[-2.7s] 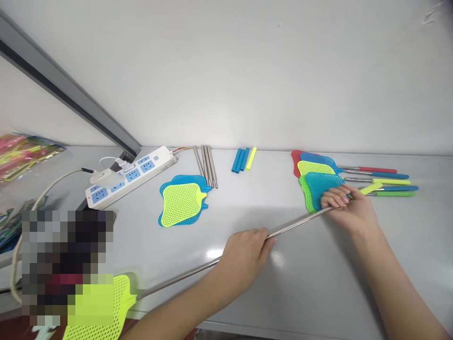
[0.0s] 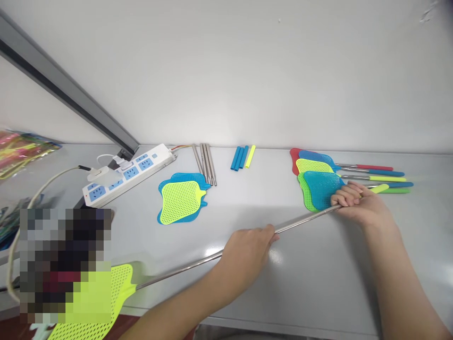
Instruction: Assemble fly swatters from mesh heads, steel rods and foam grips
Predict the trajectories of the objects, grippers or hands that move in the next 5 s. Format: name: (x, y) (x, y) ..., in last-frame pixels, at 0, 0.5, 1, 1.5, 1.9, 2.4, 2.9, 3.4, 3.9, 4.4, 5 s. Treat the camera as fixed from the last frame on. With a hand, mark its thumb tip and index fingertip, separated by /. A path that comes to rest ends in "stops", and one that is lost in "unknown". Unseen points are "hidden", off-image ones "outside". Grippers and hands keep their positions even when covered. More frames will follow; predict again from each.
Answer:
right hand: (347, 187)/(360, 197) (364, 183)/(377, 194) (378, 187)/(392, 197) (383, 189)/(397, 198) (384, 190)/(399, 199) (384, 190)/(398, 200) (384, 190)/(399, 199) (382, 191)/(397, 200) (376, 190)/(391, 199) (372, 190)/(387, 198) (363, 188)/(378, 197)

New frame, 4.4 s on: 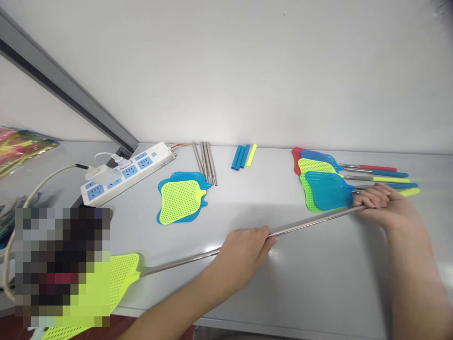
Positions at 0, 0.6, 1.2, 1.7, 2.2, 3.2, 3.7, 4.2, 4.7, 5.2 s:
right hand: (374, 191)/(389, 199) (365, 189)/(380, 198) (369, 189)/(384, 198) (370, 189)/(384, 197) (367, 188)/(381, 196) stops

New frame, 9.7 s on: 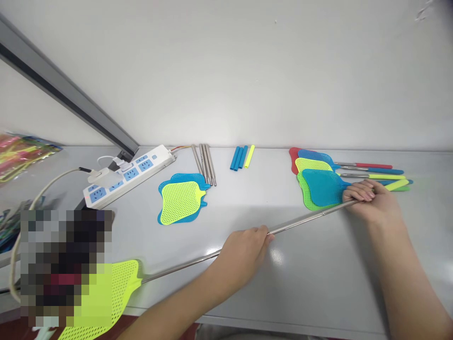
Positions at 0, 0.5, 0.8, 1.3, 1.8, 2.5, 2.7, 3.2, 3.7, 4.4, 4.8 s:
neon yellow fly swatter with extended steel rod: (217, 254) (215, 258) (213, 255) (213, 256) (213, 257) (207, 243) (207, 217) (204, 220) (214, 228) (215, 233) (210, 235)
left hand: (270, 236)/(263, 249) (269, 236)/(263, 248) (267, 231)/(262, 242) (269, 232)/(264, 240) (270, 233)/(263, 242) (255, 226)/(261, 224) (238, 215)/(241, 223) (252, 214)/(247, 223) (271, 217)/(262, 226) (280, 221)/(267, 231) (276, 223)/(263, 234)
right hand: (361, 185)/(374, 193) (341, 181)/(351, 190) (316, 184)/(323, 193) (287, 199)/(292, 212) (288, 198)/(294, 213) (295, 191)/(299, 200) (308, 186)/(312, 193) (311, 189)/(317, 206) (330, 185)/(333, 208) (352, 185)/(357, 204) (353, 185)/(359, 204)

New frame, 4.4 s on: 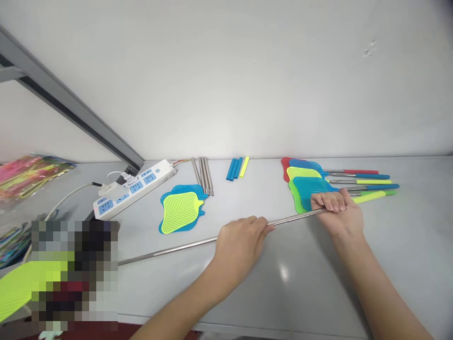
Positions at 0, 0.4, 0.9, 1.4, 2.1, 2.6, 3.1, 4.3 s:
neon yellow fly swatter with extended steel rod: (212, 240) (207, 242) (217, 222) (237, 223) (268, 209) (277, 206) (319, 206) (313, 215)
left hand: (270, 227)/(259, 237) (266, 228)/(255, 239) (278, 216)/(262, 224) (294, 215)/(281, 221) (264, 210)/(252, 220) (247, 209)/(241, 219) (244, 207)/(239, 208) (235, 222)/(234, 229)
right hand: (340, 191)/(345, 209) (340, 191)/(347, 209) (346, 189)/(347, 209) (366, 184)/(364, 206) (419, 189)/(419, 209) (358, 181)/(359, 191) (293, 191)/(285, 192) (275, 207)/(275, 220)

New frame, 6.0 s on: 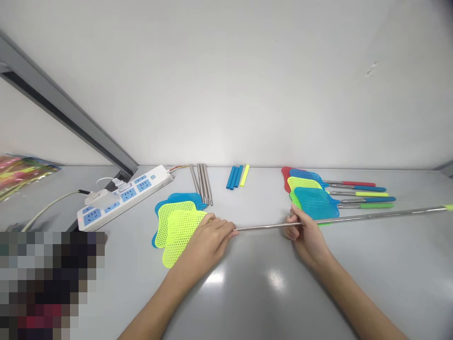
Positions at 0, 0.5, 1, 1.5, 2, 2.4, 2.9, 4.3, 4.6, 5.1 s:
neon yellow fly swatter with extended steel rod: (317, 222) (324, 235) (324, 247) (321, 232) (324, 230) (330, 233) (332, 234) (336, 241) (337, 234) (326, 224)
left hand: (236, 232)/(235, 240) (241, 253)/(245, 263) (247, 266)/(253, 274) (257, 253)/(253, 262) (254, 249)/(251, 254) (240, 230)/(238, 209) (228, 218)/(234, 219) (242, 231)/(245, 238) (246, 232)/(252, 237) (227, 217)/(231, 222)
right hand: (295, 206)/(295, 223) (299, 217)/(301, 241) (287, 229)/(288, 256) (283, 222)/(286, 245) (284, 220)/(288, 240) (296, 213)/(298, 232) (308, 211)/(312, 228) (305, 225)/(306, 248) (309, 217)/(312, 241) (338, 205)/(342, 223)

